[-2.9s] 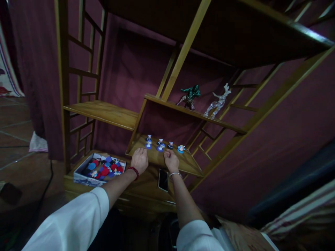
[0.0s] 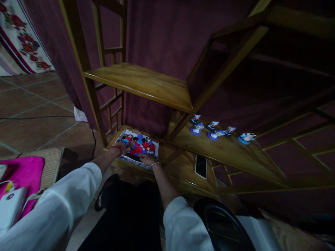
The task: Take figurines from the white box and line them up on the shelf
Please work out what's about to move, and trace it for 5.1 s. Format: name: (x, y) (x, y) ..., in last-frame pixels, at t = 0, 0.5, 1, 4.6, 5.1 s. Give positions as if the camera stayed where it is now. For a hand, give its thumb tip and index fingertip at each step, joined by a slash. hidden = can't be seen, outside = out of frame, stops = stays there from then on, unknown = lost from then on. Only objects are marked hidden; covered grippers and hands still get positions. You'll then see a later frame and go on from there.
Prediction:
right hand: (140, 159)/(139, 160) (144, 162)/(140, 160) (142, 156)/(142, 152) (141, 155)/(142, 152) (140, 153)/(141, 150)

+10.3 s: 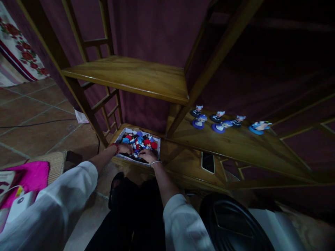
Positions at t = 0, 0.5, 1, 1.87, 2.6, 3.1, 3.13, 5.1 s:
right hand: (138, 157)/(138, 154) (139, 153)/(139, 150) (141, 154)/(139, 151) (142, 150)/(141, 147) (141, 151)/(141, 148) (142, 151)/(143, 149) (142, 151)/(143, 149) (144, 148)/(145, 147)

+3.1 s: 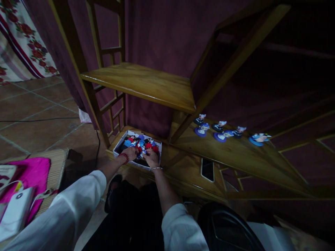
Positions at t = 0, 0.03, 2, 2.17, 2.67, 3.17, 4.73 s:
right hand: (143, 154)/(144, 152) (144, 154)/(144, 152) (146, 152)/(146, 151) (146, 152)/(147, 151) (147, 151)/(148, 150) (148, 150)/(148, 150) (151, 151)/(152, 146)

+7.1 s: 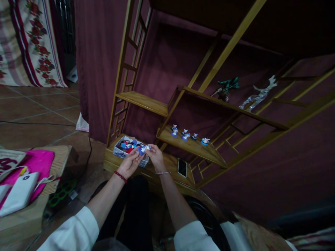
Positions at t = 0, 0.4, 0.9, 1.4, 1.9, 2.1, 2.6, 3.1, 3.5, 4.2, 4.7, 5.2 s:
right hand: (145, 150)/(148, 146) (145, 151)/(148, 146) (145, 151)/(148, 147) (145, 152)/(147, 147) (144, 152)/(144, 147) (144, 152)/(141, 148) (143, 152)/(139, 148) (142, 153)/(139, 149) (143, 152)/(142, 148) (140, 150)/(144, 148) (141, 152)/(141, 147) (141, 153)/(139, 149)

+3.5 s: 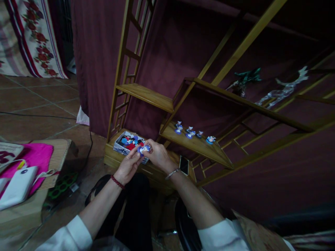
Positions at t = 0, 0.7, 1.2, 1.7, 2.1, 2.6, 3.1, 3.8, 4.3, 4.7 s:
small white and purple figurine: (146, 148) (145, 147) (144, 147) (143, 148) (143, 150) (143, 151) (144, 151) (146, 152) (148, 153) (152, 153)
round purple figurine base: (141, 150) (141, 149) (140, 149) (140, 152) (141, 155) (141, 156) (141, 156) (144, 157) (146, 158) (150, 158)
left hand: (140, 154)/(140, 145) (140, 154)/(139, 144) (139, 153)/(139, 145) (139, 154)/(141, 147) (139, 154)/(140, 152) (139, 154)/(142, 153) (138, 154)/(141, 153) (140, 156)/(143, 153) (145, 159)/(147, 156) (148, 157)/(150, 154)
right hand: (144, 151)/(143, 146) (142, 148)/(146, 146) (142, 150)/(143, 145) (143, 151)/(140, 147) (144, 152)/(140, 149) (145, 153)/(141, 151) (144, 154)/(141, 148) (147, 155)/(143, 149) (149, 157)/(144, 152) (152, 158)/(148, 147)

